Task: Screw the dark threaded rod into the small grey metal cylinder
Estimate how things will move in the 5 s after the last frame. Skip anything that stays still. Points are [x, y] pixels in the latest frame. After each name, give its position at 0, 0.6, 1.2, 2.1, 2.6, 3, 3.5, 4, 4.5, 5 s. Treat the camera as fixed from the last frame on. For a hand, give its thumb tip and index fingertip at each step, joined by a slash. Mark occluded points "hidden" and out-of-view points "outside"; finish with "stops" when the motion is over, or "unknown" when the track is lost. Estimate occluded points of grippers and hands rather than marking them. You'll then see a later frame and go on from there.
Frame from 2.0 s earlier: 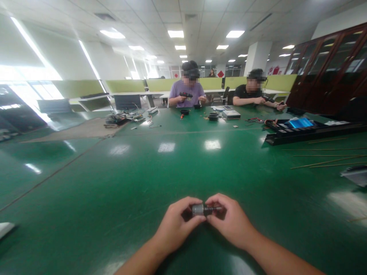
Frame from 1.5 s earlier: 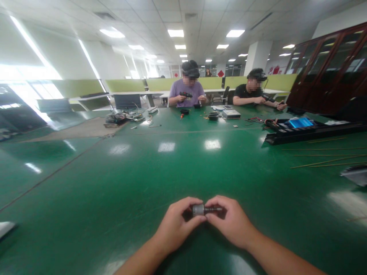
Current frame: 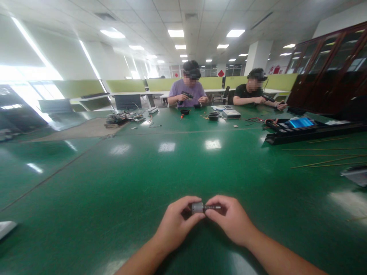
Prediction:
grey metal cylinder with dark threaded rod: [201, 207] [201, 207] [200, 204] [199, 203] [199, 203] [198, 202] stops
left hand: [202, 215]/[202, 203] [201, 214]/[201, 201] [200, 211]/[199, 200] [198, 209]/[198, 199] [198, 209]/[197, 198] [198, 208]/[197, 198] [198, 208]/[196, 197] stops
right hand: [208, 212]/[205, 209] [208, 211]/[206, 210] [210, 206]/[208, 207] [211, 205]/[211, 207] [211, 205]/[211, 206] [211, 205]/[211, 204] [212, 205]/[211, 204] [212, 204]/[211, 202] stops

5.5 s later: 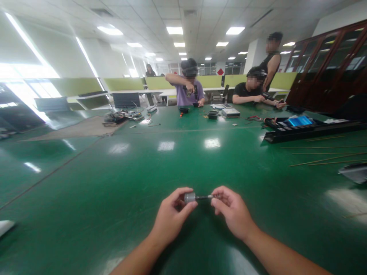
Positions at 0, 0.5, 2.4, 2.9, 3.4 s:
right hand: [212, 199]/[212, 199] [212, 200]/[212, 199] [212, 192]/[211, 197] [211, 194]/[210, 198] [204, 214]/[197, 219]

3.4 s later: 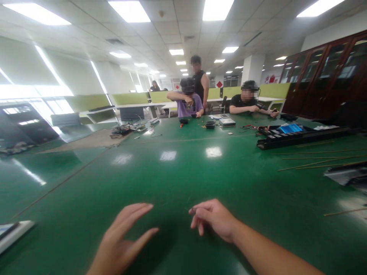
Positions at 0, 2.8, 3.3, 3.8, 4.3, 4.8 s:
right hand: [194, 210]/[190, 216] [192, 218]/[187, 220] [192, 219]/[187, 220] [192, 218]/[189, 219] [204, 213]/[199, 196] [202, 215]/[197, 202]

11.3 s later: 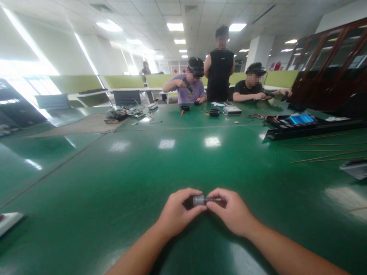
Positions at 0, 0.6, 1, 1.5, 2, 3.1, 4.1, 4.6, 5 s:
grey metal cylinder with dark threaded rod: [202, 200] [202, 200] [202, 199] [202, 198] [202, 197] [200, 196] [200, 194] stops
left hand: [204, 207]/[202, 196] [203, 207]/[201, 196] [203, 207]/[201, 196] [203, 206]/[201, 195] [202, 205]/[201, 194] [201, 203]/[199, 192] [200, 200]/[199, 190] stops
right hand: [209, 204]/[206, 202] [209, 203]/[207, 201] [209, 203]/[207, 201] [209, 202]/[208, 201] [210, 202]/[209, 202] [210, 199]/[209, 198] [211, 197]/[210, 197] stops

